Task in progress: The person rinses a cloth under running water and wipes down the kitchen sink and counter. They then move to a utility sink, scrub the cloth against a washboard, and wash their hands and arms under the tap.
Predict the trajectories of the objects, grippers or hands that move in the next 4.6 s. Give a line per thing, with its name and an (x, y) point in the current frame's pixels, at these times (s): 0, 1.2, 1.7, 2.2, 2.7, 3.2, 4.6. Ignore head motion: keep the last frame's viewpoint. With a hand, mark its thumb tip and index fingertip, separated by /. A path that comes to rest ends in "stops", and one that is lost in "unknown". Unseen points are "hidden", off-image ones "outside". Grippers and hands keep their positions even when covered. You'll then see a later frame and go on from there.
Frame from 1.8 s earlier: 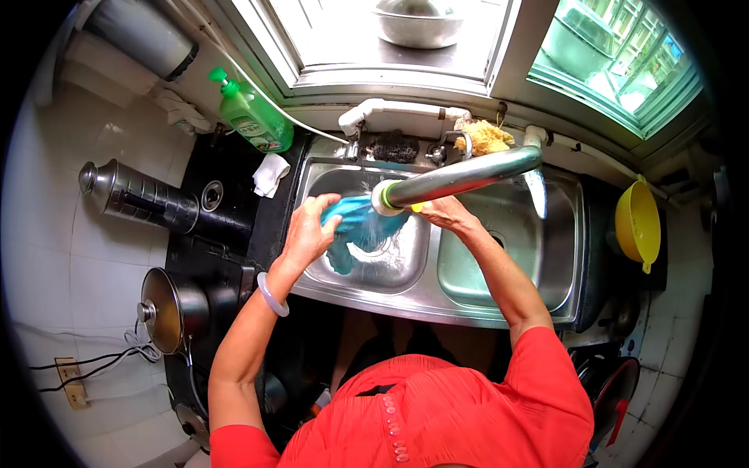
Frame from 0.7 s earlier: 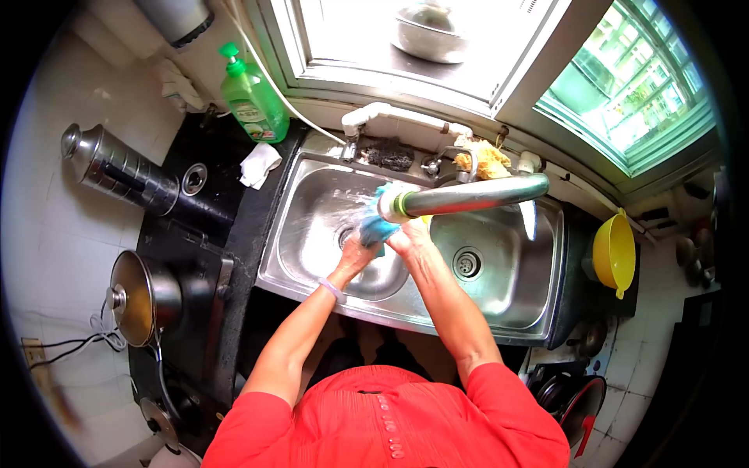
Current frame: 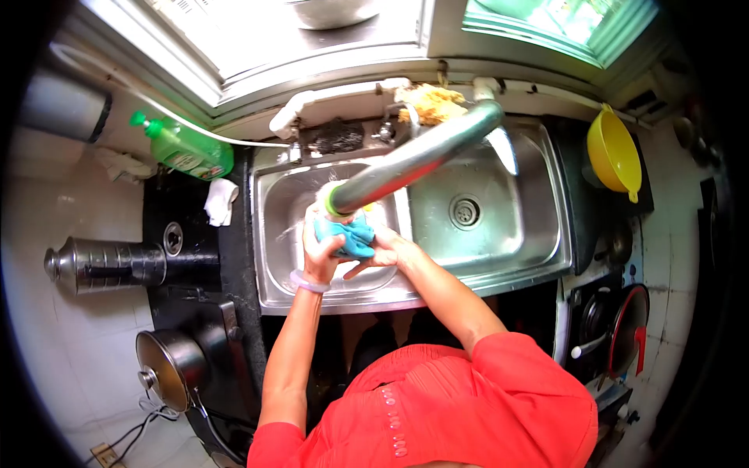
blue cloth: (348, 238) hidden (428, 244) (310, 218) (348, 227) (330, 232) (482, 266)
left hand: (342, 239)/(338, 207) (524, 217)/(511, 217) (418, 248)/(412, 236) (285, 230)/(286, 224) (328, 218)/(329, 197) (319, 213)/(318, 205) (375, 314)/(367, 292)
right hand: (361, 205)/(334, 227) (460, 246)/(455, 245) (445, 224)/(448, 215) (333, 173)/(331, 176) (319, 187)/(319, 177) (344, 210)/(341, 219) (485, 283)/(483, 270)

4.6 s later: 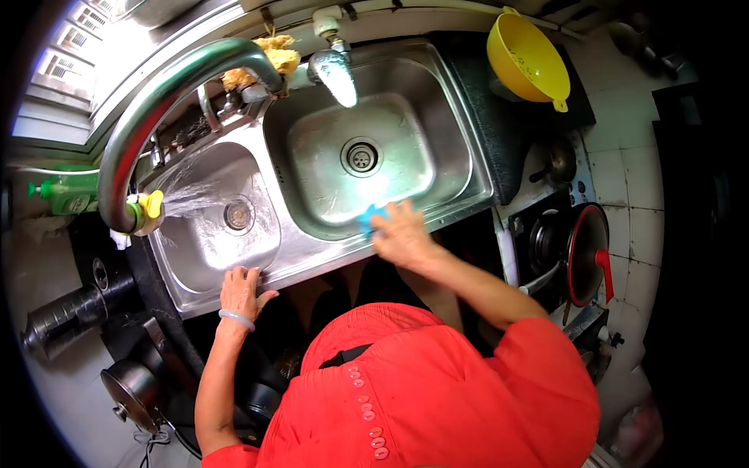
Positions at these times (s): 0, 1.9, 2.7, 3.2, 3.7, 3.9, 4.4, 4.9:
blue cloth: (372, 219) (414, 78) (316, 131) (349, 223) (199, 226) (196, 205) (170, 212) (265, 227)
left hand: (273, 296)/(257, 275) (273, 296)/(256, 270) (274, 296)/(257, 268) (275, 295)/(257, 273) (231, 301)/(213, 289) (198, 313)/(183, 304) (193, 330)/(188, 321) (184, 322)/(180, 315)
right hand: (380, 237)/(376, 223) (410, 105)/(409, 96) (325, 141)/(323, 135) (354, 224)/(354, 224) (194, 190)/(197, 199) (200, 174)/(196, 180) (158, 226)/(175, 217) (271, 235)/(270, 222)

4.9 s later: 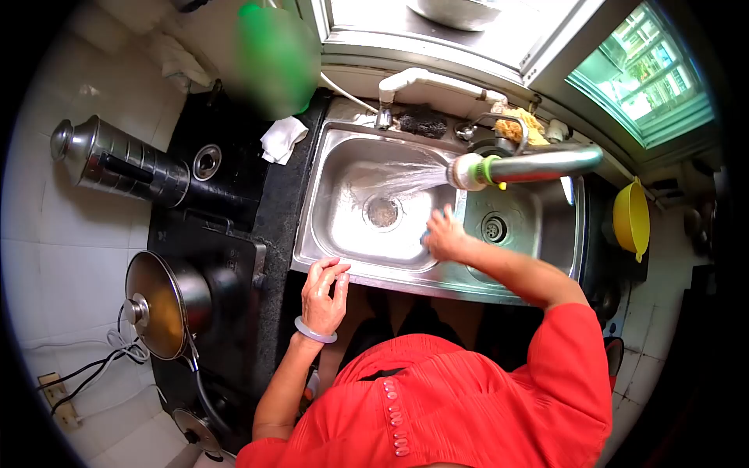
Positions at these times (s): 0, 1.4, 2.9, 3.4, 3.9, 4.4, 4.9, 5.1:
blue cloth: (426, 239) (412, 195) hidden hidden (394, 215) (347, 253) (323, 257) (344, 254)
crumpled white tissue: (282, 139) (282, 139) (282, 139) (282, 139) (282, 139) (276, 142) (345, 155) (398, 173)
left hand: (343, 275)/(345, 266) (403, 197)/(400, 167) (414, 191)/(423, 194) (431, 205)/(423, 204) (398, 190)/(374, 202) (338, 251)/(329, 259) (312, 260)/(310, 257) (323, 264)/(331, 252)
right hand: (430, 248)/(430, 237) (551, 197)/(538, 192) (403, 244)/(406, 237) (384, 255)/(382, 249) (411, 247)/(411, 246) (283, 145)/(284, 136) (344, 162)/(340, 159) (399, 192)/(395, 189)

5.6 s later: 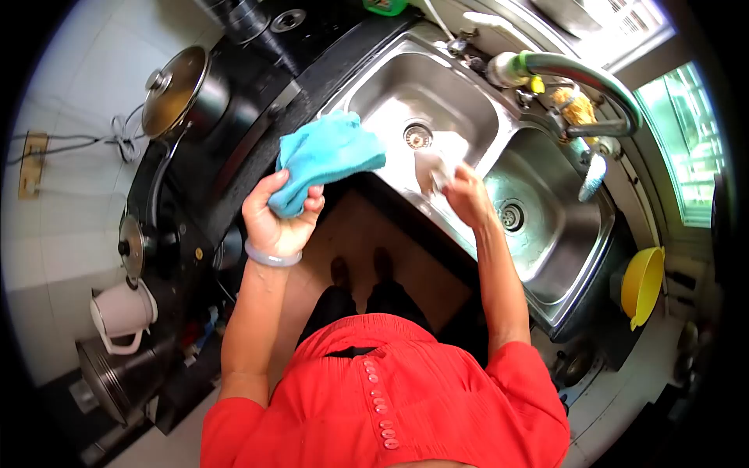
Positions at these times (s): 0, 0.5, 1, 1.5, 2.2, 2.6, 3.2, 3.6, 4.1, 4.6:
blue cloth: (325, 158) (273, 282) (299, 298) (412, 214) (353, 28) (325, 35) (328, 20) (335, 28) (280, 54) (292, 74)
crumpled white tissue: (433, 172) (347, 255) hidden hidden hidden hidden hidden hidden hidden hidden
left hand: (280, 172)/(304, 158) (237, 296)/(259, 272) (248, 300)/(267, 279) (373, 209)/(385, 201) (314, 30)/(308, 35) (317, 9)/(311, 12) (302, 46)/(294, 33) (283, 151)/(285, 149) (269, 157)/(272, 154) (264, 174)/(267, 170)
right hand: (443, 185)/(432, 168) (354, 252)/(351, 251) (339, 249)/(338, 251) (455, 185)/(452, 181) outside/(397, 1) (327, 10)/(328, 13) outside (313, 35)/(326, 12) (265, 66)/(254, 53) (307, 98)/(290, 88)

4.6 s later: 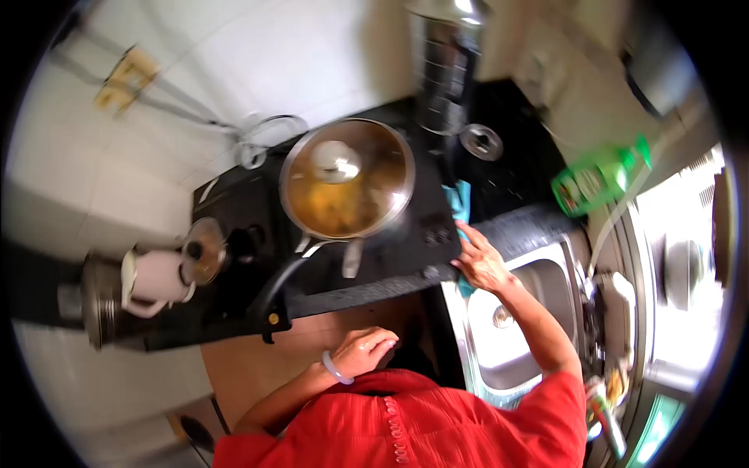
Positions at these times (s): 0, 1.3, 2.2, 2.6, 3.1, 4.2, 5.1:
blue cloth: (461, 228) (583, 245) (478, 282) (477, 405) outside hidden (506, 409)
left hand: (391, 341)/(395, 338) (401, 357)/(404, 354) (352, 374)/(360, 371) (348, 415)/(355, 417) (408, 443)/(410, 445) (431, 421)/(433, 419) (460, 451)/(464, 450)
right hand: (459, 264)/(451, 244) (550, 246)/(583, 243) (465, 297)/(467, 298) (462, 395)/(475, 394) outside (563, 343)/(572, 342) (484, 417)/(488, 412)

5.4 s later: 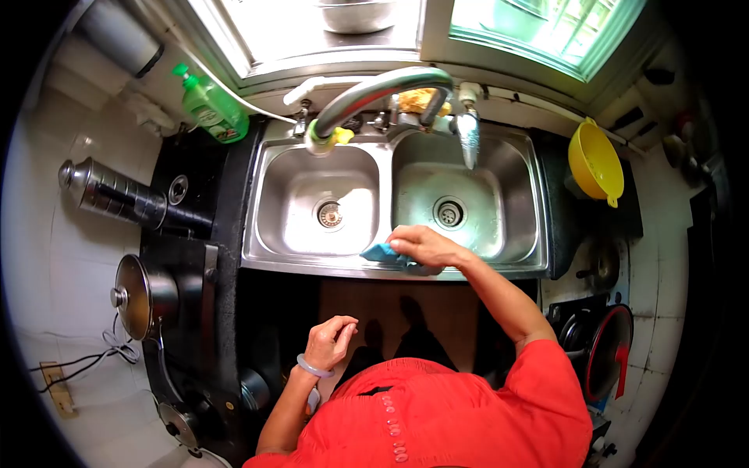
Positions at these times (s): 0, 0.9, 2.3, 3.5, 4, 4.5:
blue cloth: (384, 253) (371, 169) (391, 255) (520, 269) (484, 300) (481, 423)
left hand: (353, 326)/(356, 323) (329, 333)/(330, 330) (333, 372)/(336, 368) (407, 443)/(407, 441) (402, 455)/(402, 453) (420, 459)/(421, 454)
right hand: (391, 243)/(387, 244) (342, 176)/(340, 169) (398, 259)/(388, 246) (526, 261)/(527, 256) (498, 288)/(500, 280) (486, 413)/(479, 415)

